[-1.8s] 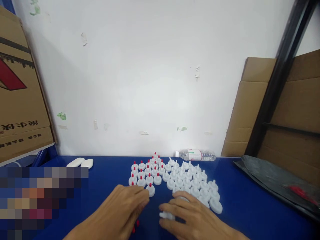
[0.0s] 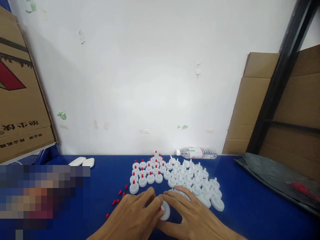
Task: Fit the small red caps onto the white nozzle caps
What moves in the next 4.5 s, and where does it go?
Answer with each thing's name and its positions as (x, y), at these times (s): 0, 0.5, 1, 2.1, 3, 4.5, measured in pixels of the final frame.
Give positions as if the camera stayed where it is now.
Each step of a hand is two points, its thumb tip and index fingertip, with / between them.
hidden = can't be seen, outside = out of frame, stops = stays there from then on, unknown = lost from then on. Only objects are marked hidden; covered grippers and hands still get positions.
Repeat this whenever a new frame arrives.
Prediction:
white nozzle cap: (165, 211) (170, 228) (178, 232) (174, 203) hidden hidden
white nozzle cap: (134, 188) (134, 188) hidden (134, 187) (171, 218) (177, 211)
white nozzle cap: (142, 181) (142, 181) (142, 181) (142, 181) (142, 181) (156, 195)
small red cap: (142, 176) (142, 176) (142, 176) (142, 176) (142, 176) (149, 191)
left hand: (157, 208)/(160, 211) (165, 220)/(157, 233) (146, 179)/(134, 200) (133, 179)/(130, 186) (159, 205)/(149, 228) (156, 191)/(150, 195)
right hand: (164, 222)/(151, 215) (169, 227)/(160, 228) (175, 230)/(166, 233) (171, 216)/(165, 210) (174, 225)/(167, 225) (169, 228)/(159, 212)

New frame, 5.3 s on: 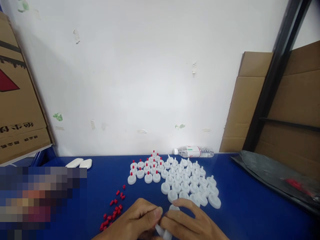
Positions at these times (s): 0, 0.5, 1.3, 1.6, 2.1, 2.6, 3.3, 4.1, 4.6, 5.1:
white nozzle cap: (165, 231) (168, 228) (160, 207) (160, 207) (165, 214) (167, 211) (162, 212) hidden hidden hidden
white nozzle cap: (131, 179) (131, 179) (131, 179) (131, 179) (131, 179) (132, 180) (132, 183) (148, 188) (165, 210) (169, 216)
left hand: (166, 208)/(151, 231) (151, 184)/(136, 206) (141, 199)/(133, 208) (138, 182)/(133, 195) (132, 174)/(134, 179) (128, 177)/(135, 180) (131, 177)/(135, 182) (144, 187)/(147, 189) (158, 211)/(162, 209) (159, 210)/(158, 221)
right hand: (172, 226)/(160, 235) (167, 224)/(161, 228) (161, 236)/(155, 208) (162, 235)/(154, 207) (165, 222)/(162, 218) (162, 226)/(165, 220) (160, 232)/(164, 220) (170, 213)/(159, 188) (163, 232)/(162, 198) (164, 222)/(164, 208)

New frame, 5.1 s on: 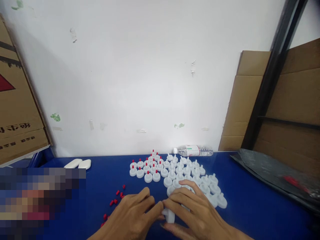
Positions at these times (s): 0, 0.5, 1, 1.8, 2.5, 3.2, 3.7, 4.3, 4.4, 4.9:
white nozzle cap: (169, 215) (172, 193) (168, 215) (166, 223) (171, 205) (171, 207) (171, 207) hidden hidden hidden
white nozzle cap: (133, 172) (133, 172) (133, 172) (133, 172) (133, 172) (131, 177) (132, 176) (167, 208) (169, 211) (169, 212)
left hand: (159, 209)/(158, 220) (141, 190)/(134, 204) (130, 166)/(126, 182) (130, 167)/(127, 181) (131, 172)/(134, 168) (133, 172)/(136, 168) (135, 171)/(136, 170) (161, 210)/(162, 213) (162, 209)/(162, 211) (160, 212)/(160, 223)
right hand: (164, 221)/(164, 207) (176, 193)/(172, 193) (168, 216)/(166, 215) (166, 233)/(160, 218) (166, 222)/(161, 214) (165, 229)/(156, 210) (167, 224)/(157, 214) (167, 227)/(156, 219) (168, 222)/(161, 222) (171, 213)/(163, 222)

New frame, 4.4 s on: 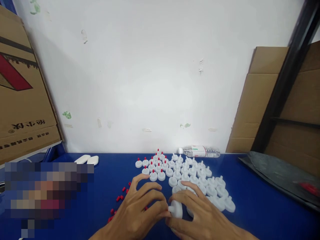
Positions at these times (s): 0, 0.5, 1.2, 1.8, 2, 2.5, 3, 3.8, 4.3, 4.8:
white nozzle cap: (175, 210) (175, 211) (172, 230) (170, 218) (173, 210) (172, 202) hidden hidden hidden hidden
white nozzle cap: (153, 176) (153, 176) (153, 176) (154, 176) (150, 185) (148, 185) (162, 193) (175, 218) (177, 196) (169, 216)
left hand: (169, 208)/(168, 209) (167, 210)/(166, 222) (147, 188)/(146, 196) (146, 188)/(159, 174) (147, 183)/(158, 173) (150, 181)/(152, 184) (157, 193)/(162, 192) (170, 213)/(164, 231) (148, 196)/(145, 207) (148, 184)/(154, 173)
right hand: (174, 221)/(167, 220) (177, 212)/(169, 221) (169, 234)/(164, 216) (169, 225)/(166, 225) (171, 216)/(167, 212) (178, 209)/(165, 197) (176, 211)/(169, 195) (173, 228)/(170, 217) (181, 199)/(174, 198) (172, 225)/(165, 206)

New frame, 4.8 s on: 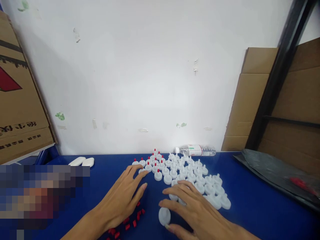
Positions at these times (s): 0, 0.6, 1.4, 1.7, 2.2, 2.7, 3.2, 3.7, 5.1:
white nozzle cap: (165, 216) (171, 205) hidden hidden hidden hidden hidden hidden hidden
white nozzle cap: (142, 172) (139, 183) (173, 213) (172, 213) (169, 218) (172, 205) (172, 206) (172, 206) hidden
left hand: (144, 185)/(150, 174) (139, 178)/(148, 175) (162, 208)/(168, 209) (157, 205)/(165, 210) (159, 208)/(155, 223) (153, 207)/(155, 214) (152, 211)/(153, 215) (143, 204)/(149, 204) (157, 171)/(159, 173)
right hand: (167, 225)/(161, 206) (170, 213)/(164, 210) (171, 218)/(164, 200) (169, 218)/(164, 202) (176, 216)/(165, 204) (183, 200)/(175, 200) (173, 226)/(180, 226) (173, 230)/(164, 218) (168, 226)/(169, 223)

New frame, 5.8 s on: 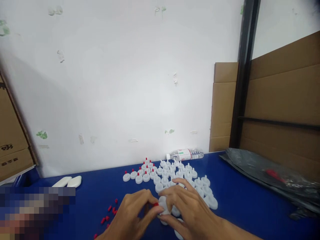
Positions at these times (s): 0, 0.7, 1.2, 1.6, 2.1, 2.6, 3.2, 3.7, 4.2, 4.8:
white nozzle cap: (139, 179) (139, 179) (139, 179) (139, 179) (139, 190) (162, 206) (165, 201) (161, 206) (151, 192) (149, 199)
left hand: (159, 204)/(154, 209) (148, 186)/(137, 206) (142, 199)/(138, 205) (134, 184)/(139, 176) (138, 186)/(139, 186) (159, 204)/(158, 214) (149, 184)/(139, 203) (140, 200)/(142, 204) (148, 191)/(144, 202) (126, 179)/(131, 175)
right hand: (163, 214)/(167, 210) (173, 199)/(170, 211) (157, 234)/(163, 232) (157, 236)/(155, 235) (161, 215)/(160, 215) (161, 210)/(158, 199) (171, 185)/(163, 179) (163, 211)/(155, 195) (164, 207)/(157, 188) (166, 206)/(154, 203)

